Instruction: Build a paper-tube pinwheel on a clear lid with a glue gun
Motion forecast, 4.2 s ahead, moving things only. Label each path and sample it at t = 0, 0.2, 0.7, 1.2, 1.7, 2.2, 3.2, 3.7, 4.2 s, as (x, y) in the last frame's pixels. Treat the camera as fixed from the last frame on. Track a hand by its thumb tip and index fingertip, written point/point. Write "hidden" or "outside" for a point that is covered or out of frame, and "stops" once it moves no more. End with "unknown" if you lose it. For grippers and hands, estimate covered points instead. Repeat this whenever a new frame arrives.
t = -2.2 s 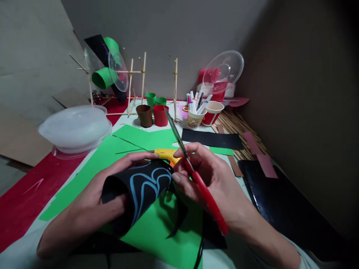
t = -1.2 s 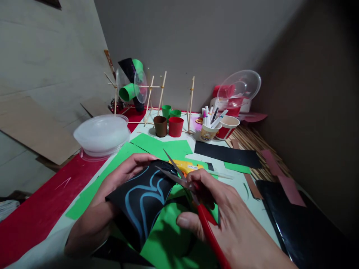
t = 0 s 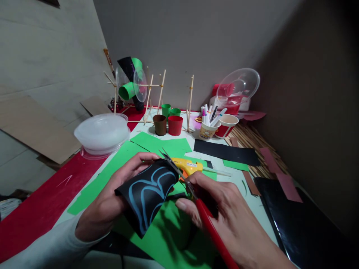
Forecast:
black paper tube with blue pattern: (148, 194) (146, 193) (143, 193) (140, 192) (141, 191) (135, 183) (141, 191) (145, 196) (148, 198)
red-handled scissors: (196, 200) (196, 200) (194, 201) (192, 201) (192, 201) (202, 187) (198, 192) (195, 202) (195, 199)
left hand: (152, 186)/(155, 160) (151, 186)/(155, 159) (146, 175)/(155, 158) (142, 178)/(155, 161) (146, 183)/(156, 160) (129, 157)/(150, 153) unknown
right hand: (175, 197)/(194, 207) (175, 198)/(194, 207) (178, 201)/(198, 213) (179, 198)/(199, 214) (179, 197)/(197, 212) (173, 178)/(192, 184) (173, 196)/(188, 193) (167, 212)/(187, 203) (170, 201)/(193, 205)

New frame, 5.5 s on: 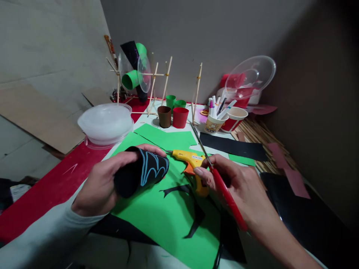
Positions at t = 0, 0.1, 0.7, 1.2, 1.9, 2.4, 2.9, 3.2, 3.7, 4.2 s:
black paper tube with blue pattern: (141, 170) (141, 170) (143, 174) (151, 166) (155, 162) (167, 129) (177, 125) stops
red-handled scissors: (214, 172) (213, 172) (216, 173) (214, 173) (214, 173) (225, 165) (221, 159) (206, 163) outside outside
left hand: (145, 149)/(160, 153) (148, 150)/(159, 157) (144, 201)/(166, 150) (166, 184)/(163, 148) (155, 167)/(151, 171) (168, 135)/(164, 130) (178, 127)/(175, 115) (215, 167)/(185, 140) (149, 259)/(132, 202) (78, 251)/(87, 254)
right hand: (195, 166)/(205, 178) (194, 167)/(204, 178) (194, 169)/(203, 178) (194, 169)/(203, 177) (195, 166)/(206, 177) (207, 153)/(216, 166) (209, 152)/(215, 161) (214, 177)/(212, 161) outside/(190, 240) outside

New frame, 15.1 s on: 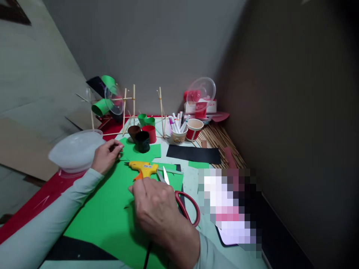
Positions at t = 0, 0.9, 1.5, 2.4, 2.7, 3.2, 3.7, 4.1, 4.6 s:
black paper tube with blue pattern: (142, 141) (141, 142) (124, 147) (116, 154) (113, 150) (128, 167) (133, 179) (117, 164) (111, 160)
left hand: (124, 145)/(123, 147) (142, 143)/(139, 145) (116, 146)/(117, 149) (114, 158)/(116, 156) (111, 154)/(112, 154) (117, 173)/(114, 176) (119, 185)/(115, 187) (118, 172)/(120, 171) (112, 160)/(113, 161)
right hand: (134, 191)/(136, 198) (157, 174)/(153, 179) (159, 169)/(156, 174) (157, 180)/(153, 181) (153, 182)/(149, 183) (121, 193)/(146, 153) (127, 195)/(142, 166) (134, 190)/(131, 175) (132, 207)/(126, 213)

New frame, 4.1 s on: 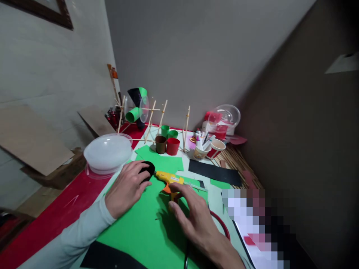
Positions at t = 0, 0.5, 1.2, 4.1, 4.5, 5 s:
black paper tube with blue pattern: (146, 171) (144, 167) (165, 152) stops
clear round plastic lid: (107, 149) (107, 149) (107, 149) (122, 144) (99, 125) (156, 164)
left hand: (150, 180)/(150, 179) (149, 168)/(146, 168) (171, 153)/(171, 153) (111, 153)/(116, 144) (87, 139)/(84, 132) (140, 166)/(135, 170)
right hand: (172, 202)/(169, 187) (169, 219)/(163, 225) (176, 224)/(168, 225) (178, 196)/(176, 192) (179, 200)/(177, 191) (181, 200)/(180, 180)

